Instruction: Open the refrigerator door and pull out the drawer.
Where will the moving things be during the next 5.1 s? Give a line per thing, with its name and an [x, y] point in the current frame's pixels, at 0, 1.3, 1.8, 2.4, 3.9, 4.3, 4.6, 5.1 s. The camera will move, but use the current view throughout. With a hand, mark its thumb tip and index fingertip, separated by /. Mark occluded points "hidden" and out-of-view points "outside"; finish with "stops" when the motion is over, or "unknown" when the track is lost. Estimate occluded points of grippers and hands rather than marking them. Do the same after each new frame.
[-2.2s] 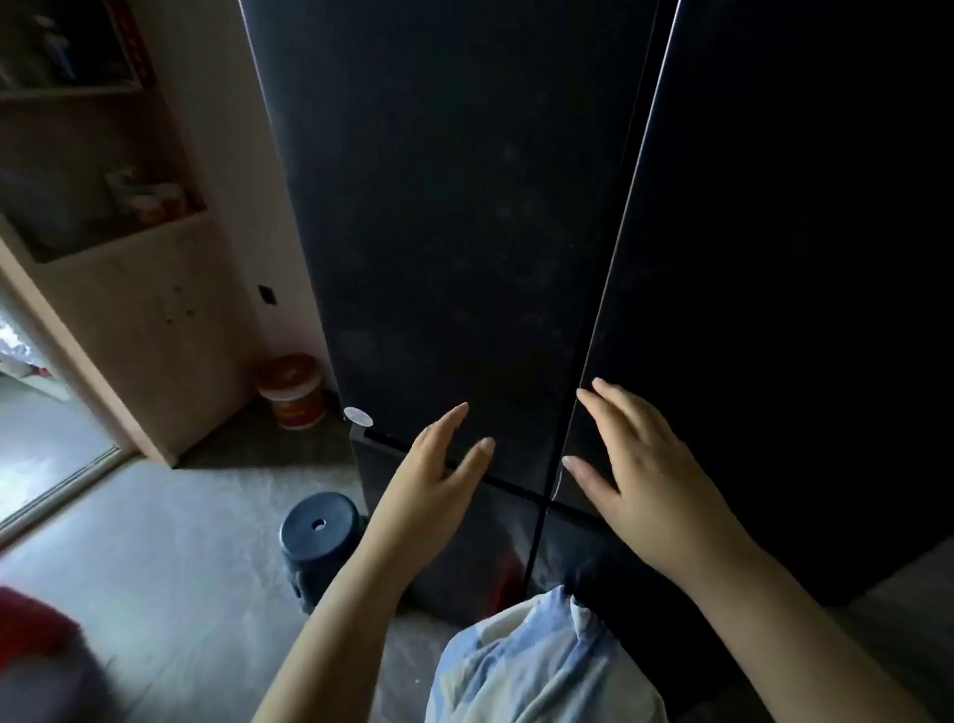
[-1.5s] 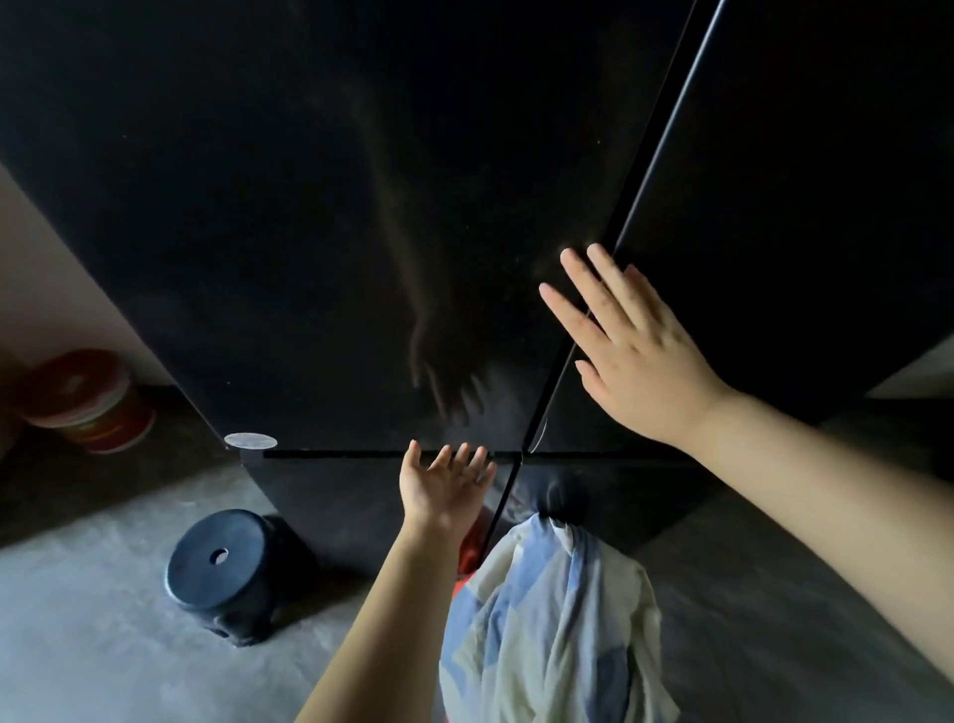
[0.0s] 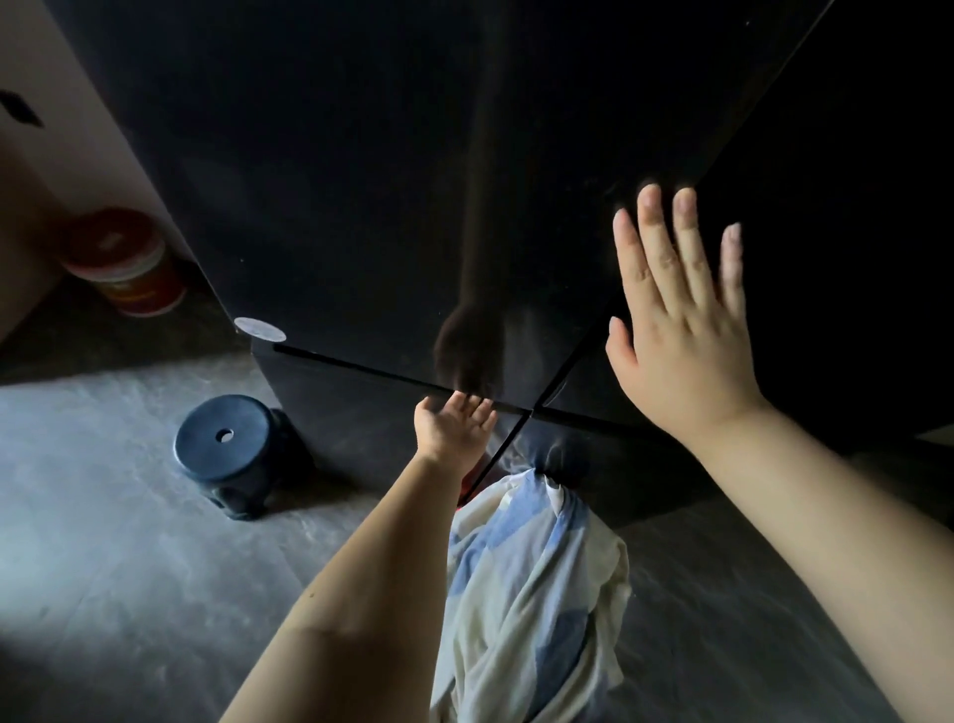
black upper-left refrigerator door: [410, 171] outside outside outside outside outside outside outside
left hand: [435, 397]/[470, 395] [651, 224]/[788, 156] [584, 274]/[682, 230] [330, 719]/[450, 613] outside outside [135, 470]/[108, 375] [284, 356]/[298, 326]
right hand: [624, 307]/[636, 207] [580, 353]/[684, 248] [606, 474]/[662, 371] [410, 691]/[465, 549] [39, 527]/outside [74, 492]/outside [234, 386]/[179, 316] [399, 301]/[403, 246]

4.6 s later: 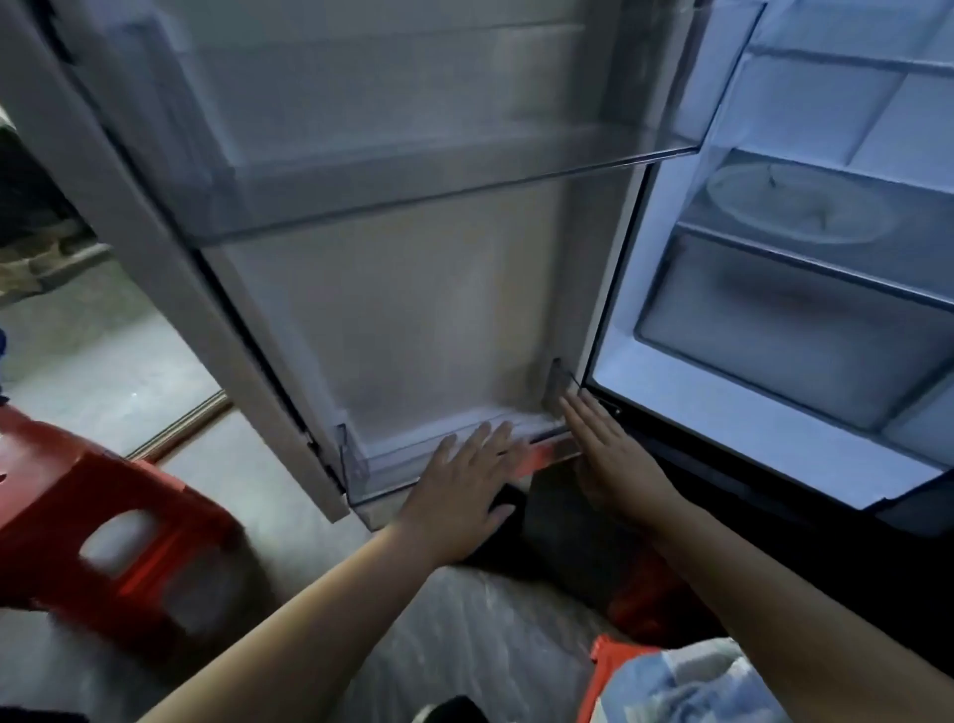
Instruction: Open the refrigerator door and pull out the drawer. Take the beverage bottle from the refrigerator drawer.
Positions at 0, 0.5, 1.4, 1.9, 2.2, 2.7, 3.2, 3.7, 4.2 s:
black upper-left refrigerator door: [402, 239] [533, 251] stops
clear plastic refrigerator drawer: [790, 335] [790, 335] [790, 335] [790, 335] [754, 365] [757, 366] [751, 381] [754, 390] [758, 388]
left hand: [514, 499]/[522, 428] [619, 446]/[626, 423] [752, 282]/[740, 301] [720, 274]/[765, 282] [701, 271]/[751, 273] [685, 289]/[745, 293] [665, 323]/[723, 333] [655, 339]/[712, 357] [730, 336]/[752, 343]
right hand: [578, 458]/[562, 397] [727, 425]/[739, 379] [857, 325]/[873, 265] [899, 336]/[886, 329] [926, 336]/[898, 338] [924, 365]/[904, 347] [913, 405]/[903, 396] [907, 430]/[896, 428] [910, 427]/[892, 424]

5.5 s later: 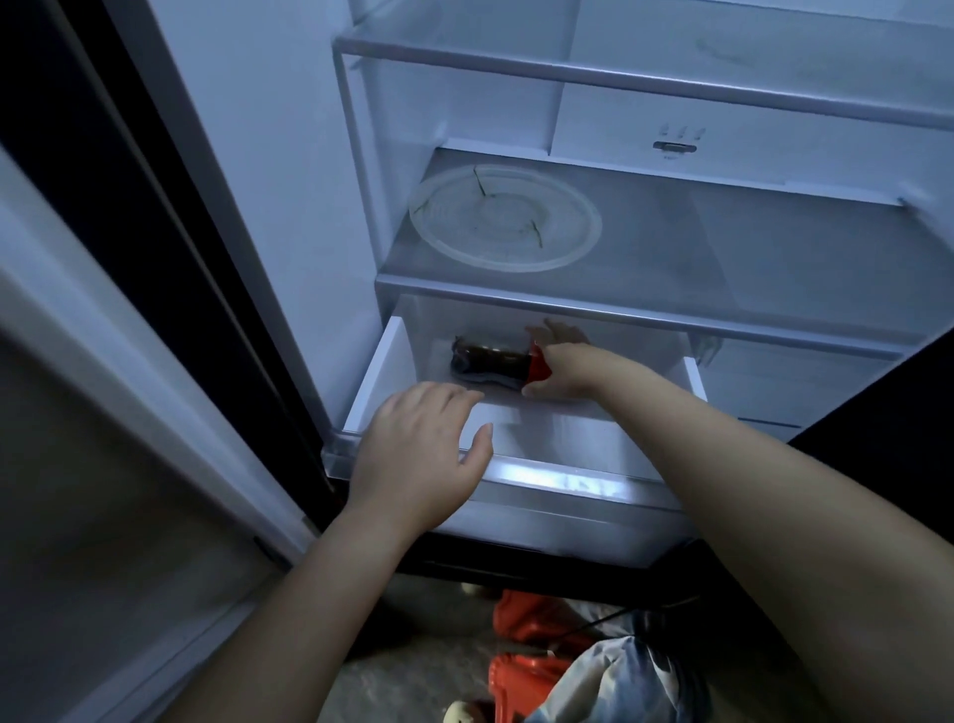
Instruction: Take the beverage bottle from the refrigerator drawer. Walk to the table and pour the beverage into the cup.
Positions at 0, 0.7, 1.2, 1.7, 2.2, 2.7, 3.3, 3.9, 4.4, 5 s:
cola bottle with red label: [529, 365] [528, 391] [530, 405] [552, 393] [565, 456] [557, 449] [553, 429] [406, 546] hidden hidden
yellow bottle cap: hidden hidden [605, 431] hidden hidden hidden [685, 457] [634, 430] hidden hidden
left hand: [482, 423]/[473, 401] [480, 425]/[472, 404] [480, 425]/[474, 403] [496, 426]/[462, 340] [508, 496]/[522, 372] [522, 487]/[532, 381] [544, 491]/[574, 362] [485, 576]/[422, 419] unknown
right hand: [521, 392]/[528, 326] [527, 429]/[527, 365] [530, 439]/[533, 389] [557, 429]/[556, 354] [570, 506]/[573, 389] [559, 516]/[571, 388] [623, 489]/[637, 385] [556, 570]/[562, 401] unknown

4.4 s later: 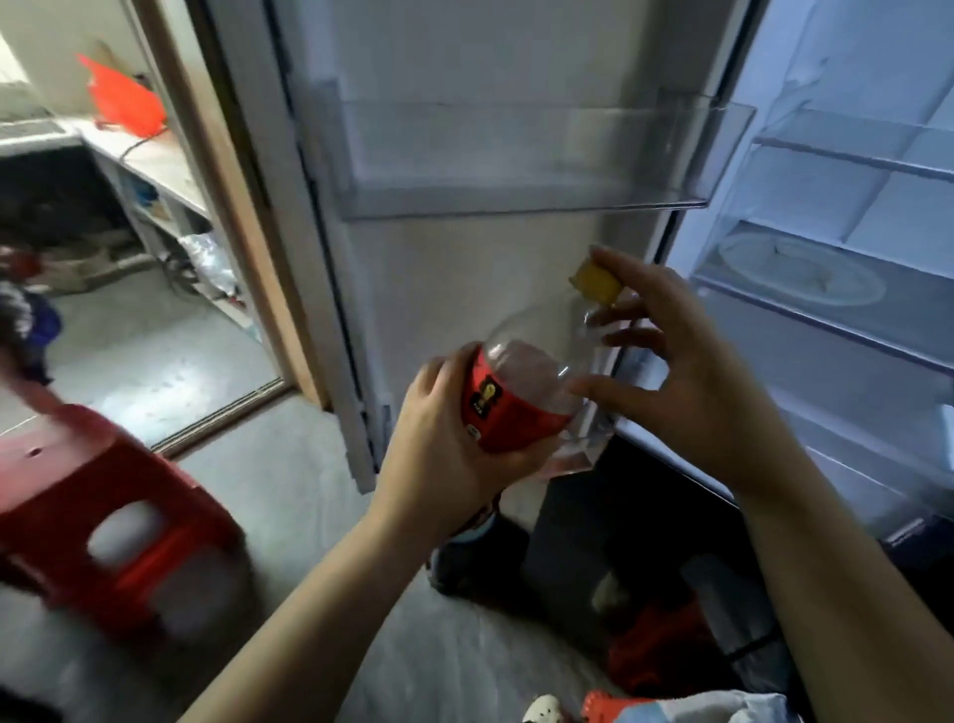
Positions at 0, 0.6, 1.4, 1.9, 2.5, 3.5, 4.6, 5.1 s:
cola bottle with red label: [507, 405] outside outside hidden hidden hidden hidden hidden
yellow bottle cap: [596, 282] outside outside hidden hidden hidden hidden hidden
left hand: [569, 448]/[498, 341] outside outside unknown
right hand: [570, 385]/[594, 250] outside outside unknown

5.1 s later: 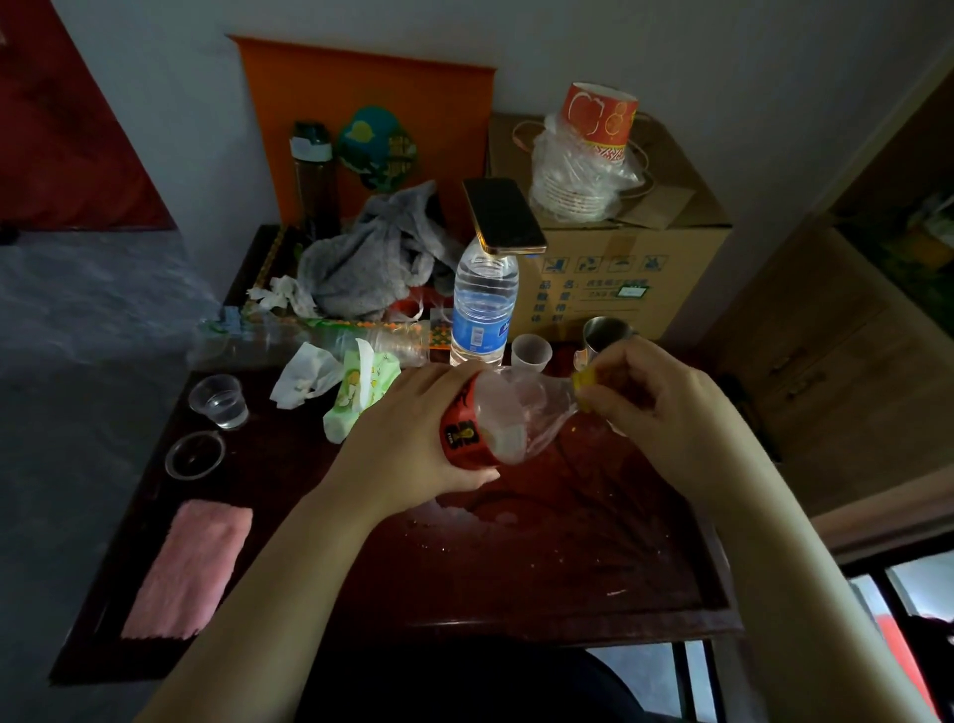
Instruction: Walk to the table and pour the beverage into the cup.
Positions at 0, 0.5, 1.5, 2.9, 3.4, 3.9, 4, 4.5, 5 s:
cola bottle with red label: [477, 423] [480, 424] [470, 418] [451, 408] [470, 401] [483, 388] stops
yellow bottle cap: [584, 389] [580, 393] [564, 381] [639, 411] [652, 445] [673, 449] [672, 448] [671, 439] [668, 438]
left hand: [500, 483]/[486, 366] [502, 484]/[488, 367] [490, 479]/[478, 364] [481, 457]/[454, 369] [502, 440]/[475, 373] [514, 426]/[477, 357] [515, 428]/[478, 359] [513, 428]/[475, 354] [513, 429]/[479, 365]
right hand: [578, 390]/[585, 375] [585, 374]/[580, 379] [563, 377]/[563, 363] [627, 423]/[625, 398] [642, 457]/[641, 434] [666, 461]/[663, 439] [666, 459]/[664, 439] [665, 449]/[660, 428] [660, 449]/[658, 429]

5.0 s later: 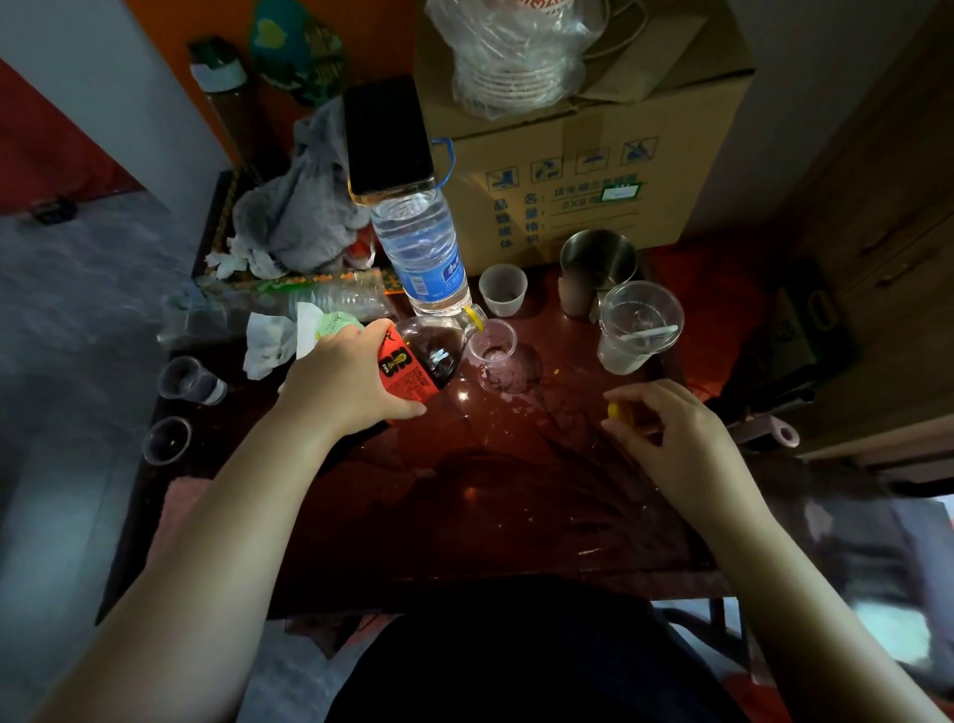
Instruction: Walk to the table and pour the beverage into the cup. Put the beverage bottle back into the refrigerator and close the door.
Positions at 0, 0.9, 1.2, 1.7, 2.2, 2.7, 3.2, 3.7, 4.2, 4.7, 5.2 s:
cola bottle with red label: [395, 367] [397, 366] [397, 368] [391, 376] [393, 378] [360, 416] [193, 565] outside hidden hidden hidden
yellow bottle cap: [614, 411] [615, 416] [615, 416] [607, 415] [600, 403] [439, 307] [154, 442] hidden hidden hidden hidden
left hand: [428, 412]/[396, 335] [426, 412]/[393, 330] [426, 411]/[392, 332] [420, 419]/[390, 343] [431, 417]/[390, 338] [416, 445]/[326, 369] [276, 577]/[136, 511] outside unknown
right hand: [603, 425]/[602, 400] [605, 431]/[605, 404] [604, 430]/[603, 403] [597, 431]/[597, 404] [587, 418]/[587, 390] [434, 329]/[421, 296] [162, 472]/[130, 428] unknown

